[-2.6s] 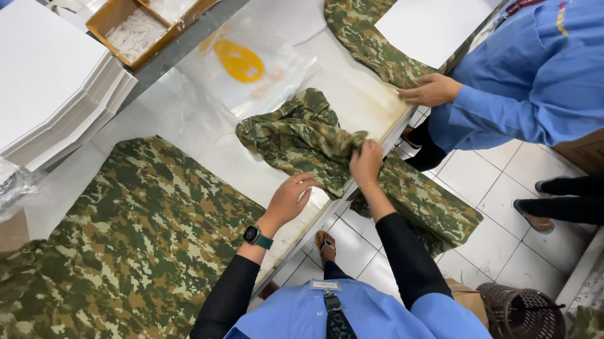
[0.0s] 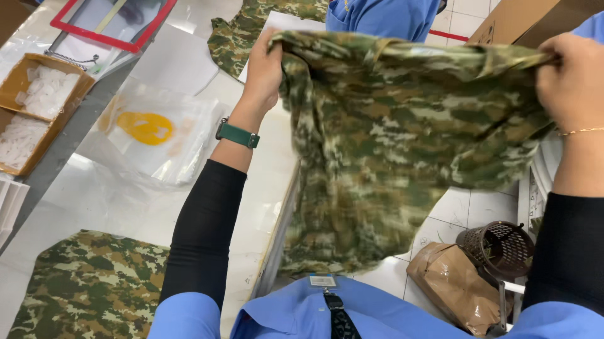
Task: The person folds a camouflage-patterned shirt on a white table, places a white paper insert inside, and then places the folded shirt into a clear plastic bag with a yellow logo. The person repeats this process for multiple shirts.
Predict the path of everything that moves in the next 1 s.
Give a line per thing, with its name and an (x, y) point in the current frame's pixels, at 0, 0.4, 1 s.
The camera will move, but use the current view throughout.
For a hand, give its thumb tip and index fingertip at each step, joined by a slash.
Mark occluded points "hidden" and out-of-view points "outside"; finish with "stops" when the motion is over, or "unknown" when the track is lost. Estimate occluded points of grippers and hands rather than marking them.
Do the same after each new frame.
camouflage shirt: (387, 141) (394, 138) (357, 187)
left hand: (279, 45)/(295, 42) (286, 169)/(312, 171) (300, 290)/(299, 273)
right hand: (554, 74)/(539, 61) (551, 171)/(547, 171) (367, 235)/(371, 218)

